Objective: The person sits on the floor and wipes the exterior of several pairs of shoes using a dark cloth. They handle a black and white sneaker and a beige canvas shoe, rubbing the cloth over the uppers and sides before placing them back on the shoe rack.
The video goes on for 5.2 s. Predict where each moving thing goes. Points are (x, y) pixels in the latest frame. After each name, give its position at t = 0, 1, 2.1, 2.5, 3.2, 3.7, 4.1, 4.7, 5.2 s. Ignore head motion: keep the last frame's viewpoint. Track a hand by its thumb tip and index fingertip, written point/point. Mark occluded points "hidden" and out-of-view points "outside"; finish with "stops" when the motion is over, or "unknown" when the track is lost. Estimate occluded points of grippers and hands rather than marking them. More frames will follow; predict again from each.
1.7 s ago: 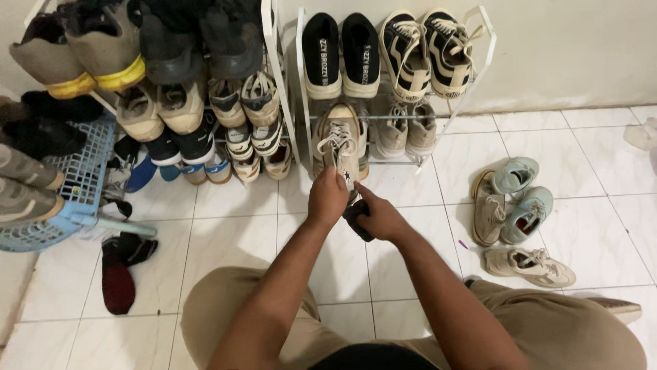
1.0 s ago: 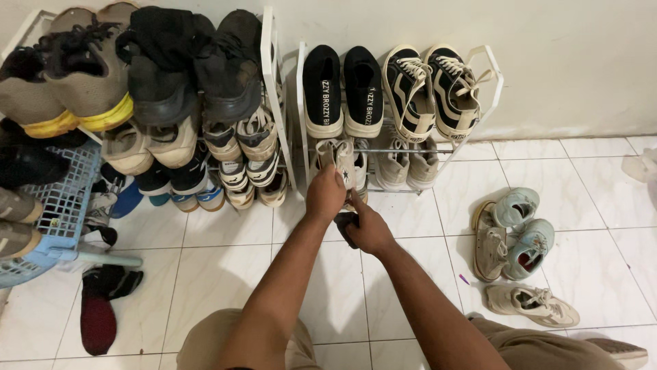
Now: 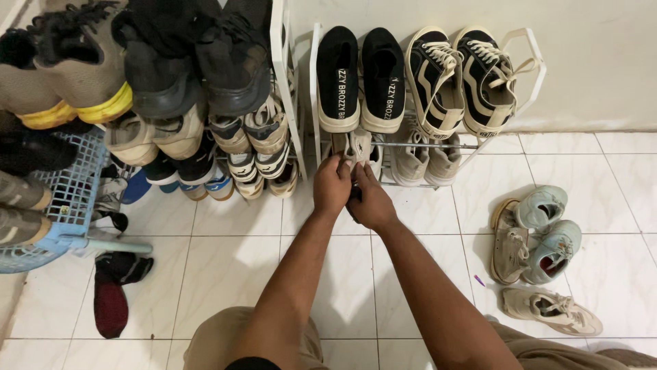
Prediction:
beige canvas shoe: (508, 245) (508, 245) (508, 245) (508, 245) (508, 245) (518, 218) (507, 225) (449, 262) (414, 271)
dark cloth: (354, 200) (352, 189) (394, 238) (430, 271) (472, 269) (482, 264) (464, 254) (436, 266) (406, 279)
left hand: (347, 162)/(345, 155) (342, 156)/(333, 148) (349, 204)/(338, 192) (405, 233)/(389, 215) (449, 260)/(435, 240) (440, 254)/(424, 238) (439, 256)/(425, 238) (420, 268)/(417, 243) (390, 271)/(387, 262)
right hand: (350, 198)/(361, 161) (353, 191)/(359, 155) (398, 235)/(397, 227) (435, 271)/(434, 258) (476, 263)/(485, 249) (485, 257)/(488, 245) (469, 251)/(473, 233) (440, 264)/(438, 237) (411, 279)/(405, 248)

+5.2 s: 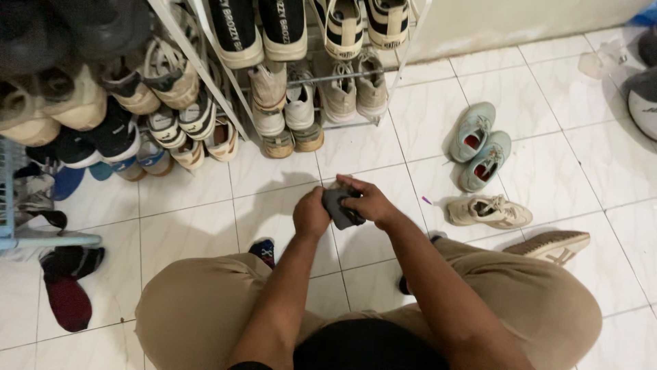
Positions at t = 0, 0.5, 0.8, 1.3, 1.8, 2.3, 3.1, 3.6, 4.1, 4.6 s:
beige canvas shoe: (335, 188) (338, 195) (345, 167) (335, 155) (319, 160) (302, 164) (313, 169) (313, 168) (310, 169) (313, 175)
dark cloth: (342, 207) (375, 192) (384, 166) (362, 167) (327, 197) (312, 206) (358, 180) (336, 195) (344, 183) (358, 166)
left hand: (329, 204)/(325, 197) (325, 190)/(319, 183) (328, 160)/(317, 156) (318, 168)/(313, 168) (304, 175)/(305, 178) (295, 175)/(294, 177) (301, 174)/(300, 175) stops
right hand: (344, 205)/(338, 179) (377, 190)/(376, 179) (387, 167)/(388, 151) (373, 179)/(363, 159) (345, 211)/(333, 179) (334, 213)/(317, 199) (376, 180)/(373, 164) (351, 202)/(346, 181) (352, 201)/(354, 179) (361, 182)/(356, 166)

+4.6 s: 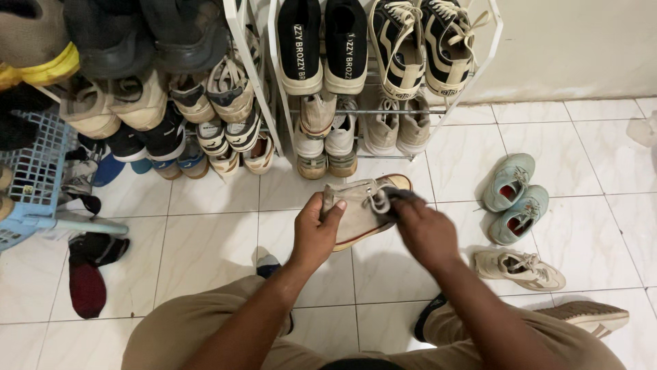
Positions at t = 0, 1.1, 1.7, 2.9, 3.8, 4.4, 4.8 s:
beige canvas shoe: (360, 210) (363, 204) (360, 200) (363, 202) (374, 206) (376, 222) (373, 229)
dark cloth: (398, 202) (404, 198) (379, 219) (371, 213) (373, 227) (394, 230) (391, 250)
left hand: (345, 203)/(341, 207) (344, 202)/(340, 205) (341, 198)/(339, 200) (349, 207)/(348, 209) (359, 210)/(353, 212) (364, 222)/(355, 226) (370, 232)/(365, 227)
right hand: (399, 219)/(396, 202) (408, 218)/(399, 202) (389, 239)/(385, 206) (385, 232)/(386, 209) (389, 252)/(383, 228) (404, 237)/(404, 219) (403, 252)/(392, 226)

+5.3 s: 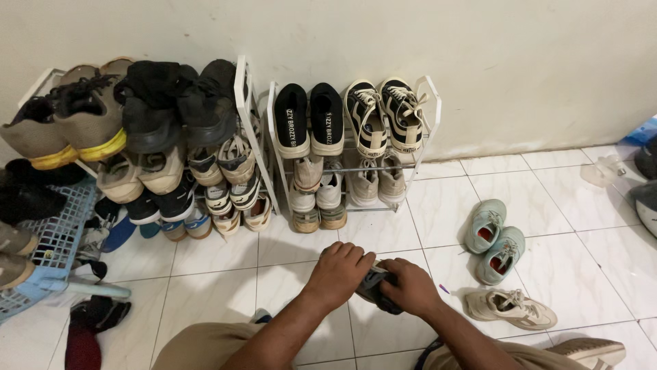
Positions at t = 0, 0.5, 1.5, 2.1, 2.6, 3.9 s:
beige canvas shoe: (370, 273) (352, 262) (358, 280) (361, 285) (358, 282) (355, 275)
dark cloth: (378, 290) (377, 289) (388, 286) (371, 268) (373, 270) (371, 260)
left hand: (359, 271)/(369, 257) (361, 267)/(362, 260) (357, 282)/(362, 273) (356, 284)/(362, 273) (351, 280)/(358, 268) (350, 274)/(354, 262)
right hand: (385, 286)/(381, 269) (380, 284)/(378, 263) (393, 285)/(385, 269) (389, 273)/(381, 253) (384, 277)/(377, 261) (378, 269)/(377, 252)

